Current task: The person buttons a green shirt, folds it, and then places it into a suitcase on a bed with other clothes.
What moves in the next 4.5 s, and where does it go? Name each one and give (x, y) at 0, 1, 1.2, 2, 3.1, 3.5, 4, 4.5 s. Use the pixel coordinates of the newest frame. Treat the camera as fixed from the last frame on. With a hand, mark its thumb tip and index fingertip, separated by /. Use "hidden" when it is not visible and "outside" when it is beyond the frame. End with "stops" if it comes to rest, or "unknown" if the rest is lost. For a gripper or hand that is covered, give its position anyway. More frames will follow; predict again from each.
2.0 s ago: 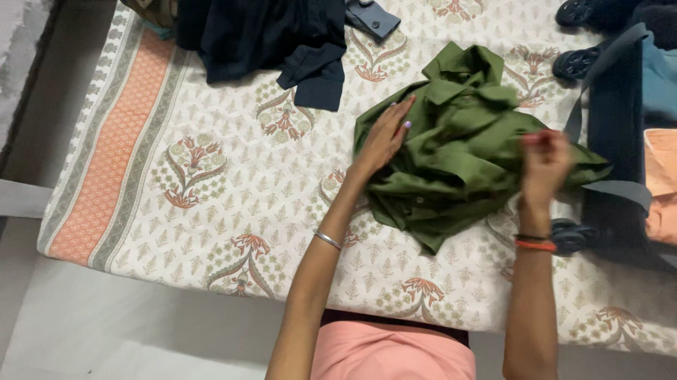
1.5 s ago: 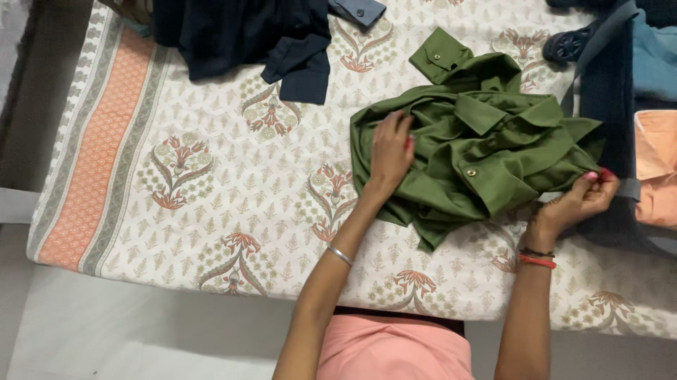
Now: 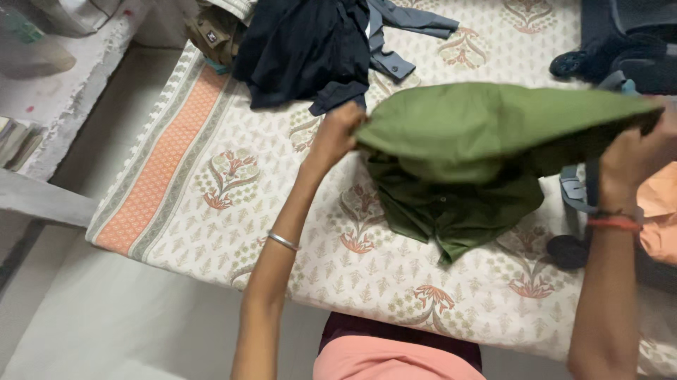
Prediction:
green shirt: (471, 153) (473, 129) (507, 23) (381, 145) (383, 139) (378, 141) (385, 166) (392, 190)
left hand: (354, 128)/(363, 115) (384, 69)/(406, 59) outside (235, 126)/(231, 121) (296, 218)/(299, 206) (331, 190)/(335, 171) (347, 201)/(344, 195) (369, 117)/(370, 96)
right hand: (639, 124)/(638, 108) (597, 83)/(578, 64) outside (309, 240)/(315, 241) (495, 185)/(509, 180) (541, 190)/(545, 186) (518, 168)/(533, 161) (464, 105)/(445, 95)

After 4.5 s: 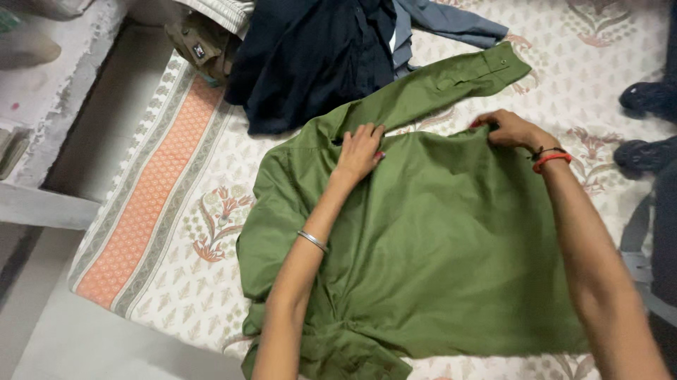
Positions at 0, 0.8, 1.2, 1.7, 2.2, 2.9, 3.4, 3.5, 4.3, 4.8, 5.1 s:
green shirt: (407, 237) (396, 222) (407, 216) (416, 219) (405, 231) (401, 226) (404, 218) (398, 222) (370, 218) (350, 233) (328, 260)
left hand: (380, 153)/(381, 128) (346, 129)/(345, 119) (419, 232)/(399, 199) (421, 242)/(404, 213) (311, 280)/(290, 257) (257, 228)/(237, 226) (235, 231)/(229, 216) (217, 228)/(210, 211) (231, 293)/(213, 285) (253, 353)/(244, 342) (252, 376)/(247, 342)
right hand: (496, 134)/(472, 120) (524, 107)/(534, 98) (537, 201)/(573, 183) (487, 258)/(505, 228) (452, 279)/(464, 243) (334, 202)/(331, 194) (276, 153)/(274, 149) (269, 140)/(266, 135) (275, 295)/(269, 282) (304, 361)/(293, 346) (307, 320)/(292, 314)

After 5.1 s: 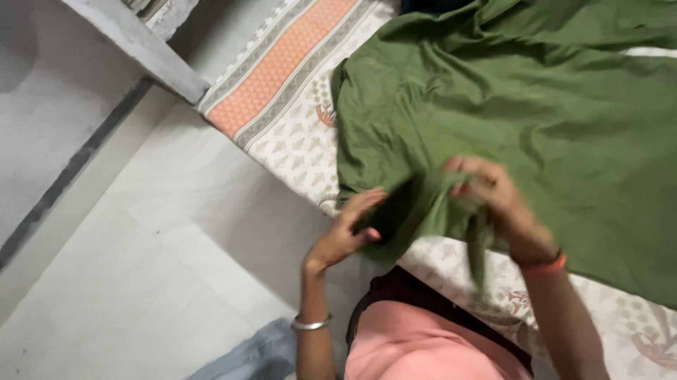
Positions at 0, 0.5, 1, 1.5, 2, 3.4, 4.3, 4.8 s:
green shirt: (513, 137) (506, 137) (506, 133) (511, 145) (430, 175) (496, 171) stops
left hand: (374, 225)/(377, 197) (372, 181)/(379, 162) (358, 164)/(347, 149) (333, 203)/(329, 194) (299, 193)/(289, 169) (428, 255)/(431, 233) stops
right hand: (467, 185)/(447, 179) (548, 21)/(541, 27) (428, 167)/(423, 171) (403, 210)/(411, 186) (393, 215)/(393, 194) (645, 315)/(653, 279) (641, 315)/(649, 279) (646, 336)/(651, 287)

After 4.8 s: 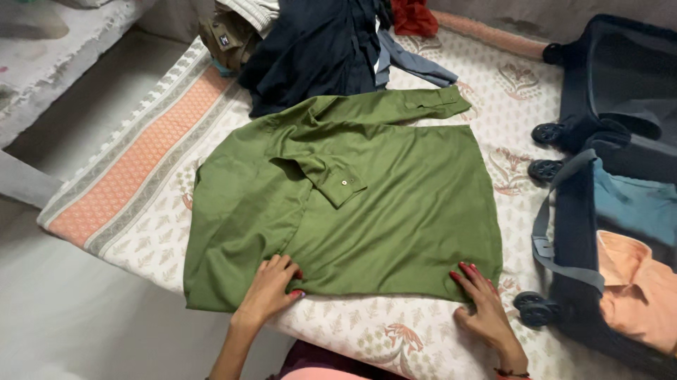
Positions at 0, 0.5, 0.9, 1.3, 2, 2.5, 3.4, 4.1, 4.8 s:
green shirt: (341, 209) (338, 207) (334, 202) (344, 195) (344, 201) (346, 200) (345, 176) (336, 178) (331, 191)
left hand: (300, 296)/(297, 277) (298, 296)/(295, 275) (302, 292)/(303, 275) (307, 273)/(304, 265) (300, 285)/(306, 270) (302, 280)/(308, 267) (314, 209)/(308, 205) (319, 193)/(310, 189) (309, 255)/(323, 241)
right hand: (460, 311)/(452, 274) (451, 294)/(447, 271) (444, 292)/(441, 270) (465, 285)/(455, 268) (466, 287)/(455, 267) (467, 286)/(460, 266) (498, 221)/(497, 213) (480, 196)/(483, 191) (487, 240)/(491, 226)

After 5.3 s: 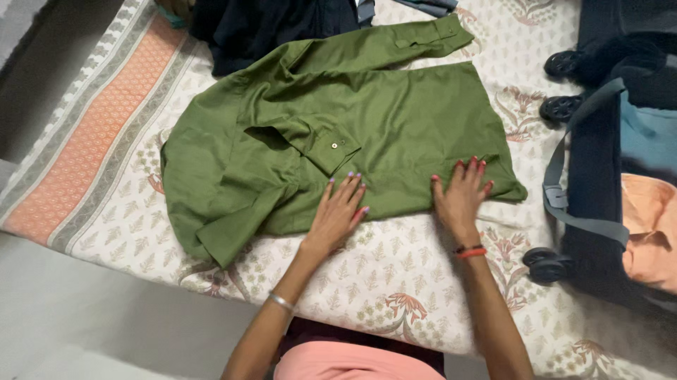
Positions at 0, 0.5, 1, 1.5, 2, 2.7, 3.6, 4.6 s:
left hand: (367, 209)/(363, 185) (384, 181)/(379, 156) (385, 183)/(380, 158) (384, 182)/(381, 158) (383, 184)/(380, 160) (382, 182)/(380, 158) (382, 181)/(381, 157) (434, 169)/(432, 145)
right hand: (439, 178)/(464, 161) (400, 165)/(420, 138) (402, 166)/(420, 140) (403, 166)/(421, 141) (402, 168)/(420, 142) (402, 166)/(420, 140) (411, 167)/(436, 149) (442, 168)/(456, 149)

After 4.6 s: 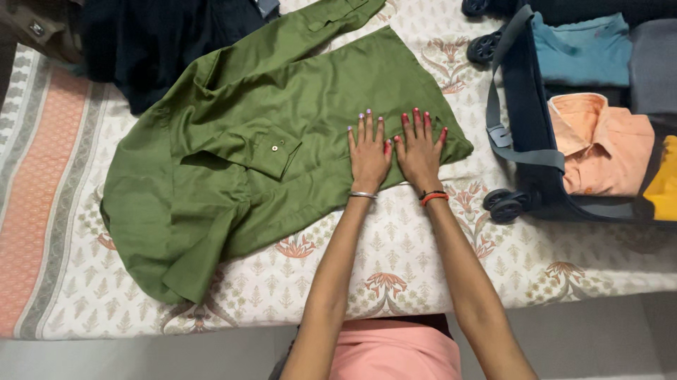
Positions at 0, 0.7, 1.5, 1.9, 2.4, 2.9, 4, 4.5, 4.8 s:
green shirt: (280, 146) (283, 145) (280, 147) (276, 144) (254, 170) (249, 168) (261, 164) (253, 168) (265, 167)
left hand: (389, 142)/(380, 118) (389, 143)/(380, 120) (385, 145)/(377, 122) (306, 183)/(307, 169) (165, 271)/(134, 259) (172, 275)/(113, 265) (196, 208)/(176, 193) (200, 210)/(184, 201) (196, 217)/(179, 207)
right hand: (397, 139)/(405, 115) (397, 140)/(406, 116) (397, 142)/(405, 118) (360, 157)/(363, 139) (207, 195)/(196, 175) (171, 168)/(178, 161) (228, 147)/(224, 121) (327, 126)/(310, 112) (360, 151)/(347, 130)

